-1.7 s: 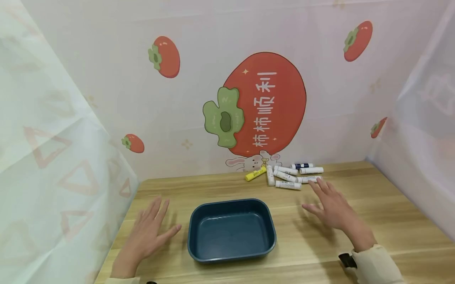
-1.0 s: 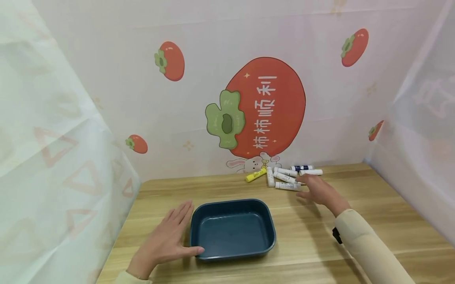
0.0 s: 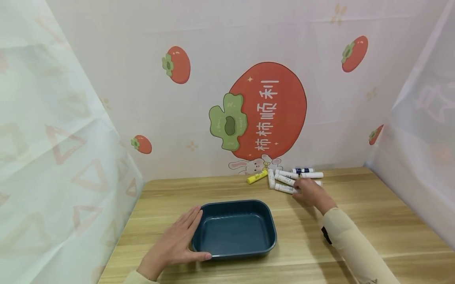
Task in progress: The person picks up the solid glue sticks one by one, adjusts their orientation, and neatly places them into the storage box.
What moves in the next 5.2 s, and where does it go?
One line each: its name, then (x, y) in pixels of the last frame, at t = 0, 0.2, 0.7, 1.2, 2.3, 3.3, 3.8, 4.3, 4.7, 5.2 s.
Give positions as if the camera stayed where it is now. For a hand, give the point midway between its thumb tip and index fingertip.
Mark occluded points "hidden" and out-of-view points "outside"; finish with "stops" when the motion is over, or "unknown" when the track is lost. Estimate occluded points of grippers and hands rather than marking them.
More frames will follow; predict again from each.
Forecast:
white glue stick: (287, 189) (286, 189) (287, 188) (285, 188) (247, 213) (213, 232) (207, 233) stops
right hand: (292, 194) (292, 195) (292, 193) (288, 194) (250, 223) (211, 243) (204, 247) (199, 244) (206, 248) (236, 215)

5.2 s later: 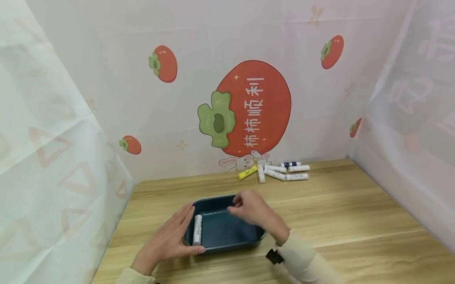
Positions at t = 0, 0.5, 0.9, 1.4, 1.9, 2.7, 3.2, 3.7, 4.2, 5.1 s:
white glue stick: (261, 174) (261, 174) (261, 174) (261, 174) (262, 174) (267, 171) (267, 167) (261, 166) (247, 179) (224, 208)
right hand: (227, 209) (257, 183) (261, 184) (259, 185) (261, 181) (268, 176) (269, 171) (262, 170) (251, 183) (225, 212)

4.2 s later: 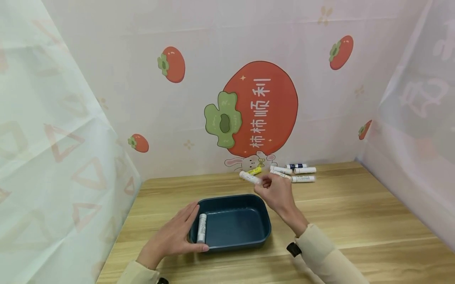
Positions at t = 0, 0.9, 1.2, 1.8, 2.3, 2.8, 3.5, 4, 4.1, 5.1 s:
white glue stick: (252, 179) (228, 208) (223, 216) (216, 223) (211, 226) stops
right hand: (256, 184) (229, 212) (221, 220) (217, 236) (209, 240) (205, 240) (236, 208) (275, 186) (278, 185) (284, 179)

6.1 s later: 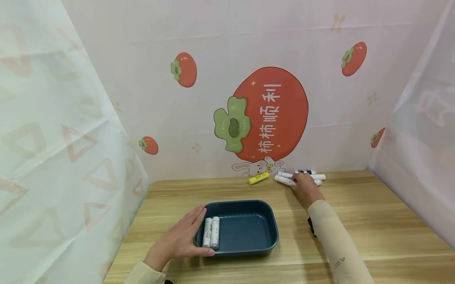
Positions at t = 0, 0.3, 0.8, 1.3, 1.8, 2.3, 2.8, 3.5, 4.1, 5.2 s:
white glue stick: (286, 181) (284, 178) (283, 179) (280, 182) (270, 181) (253, 193) (243, 209) (232, 220) (226, 228) (223, 232)
right hand: (288, 185) (286, 182) (286, 185) (285, 187) (274, 187) (256, 198) (244, 213) (231, 225) (225, 241) (233, 224)

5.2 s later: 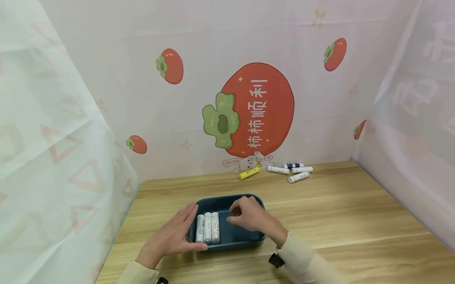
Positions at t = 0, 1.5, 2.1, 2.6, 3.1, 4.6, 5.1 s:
white glue stick: (299, 177) (299, 177) (297, 175) (296, 177) (295, 176) (283, 173) (270, 175)
right hand: (225, 218) (303, 175) (304, 177) (303, 183) (302, 181) (291, 176) (279, 181)

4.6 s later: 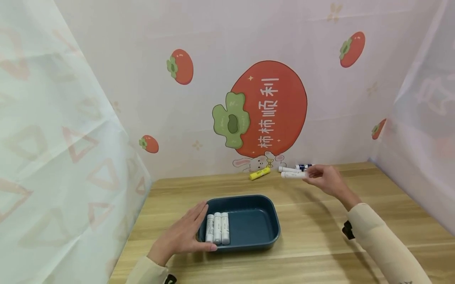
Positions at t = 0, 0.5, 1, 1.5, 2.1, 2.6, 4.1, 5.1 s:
white glue stick: (294, 175) (282, 177) (266, 190) (249, 208) (241, 217) (237, 222) (233, 226) (233, 226)
right hand: (303, 178) (291, 183) (275, 194) (255, 212) (243, 221) (240, 236) (250, 200) (264, 174)

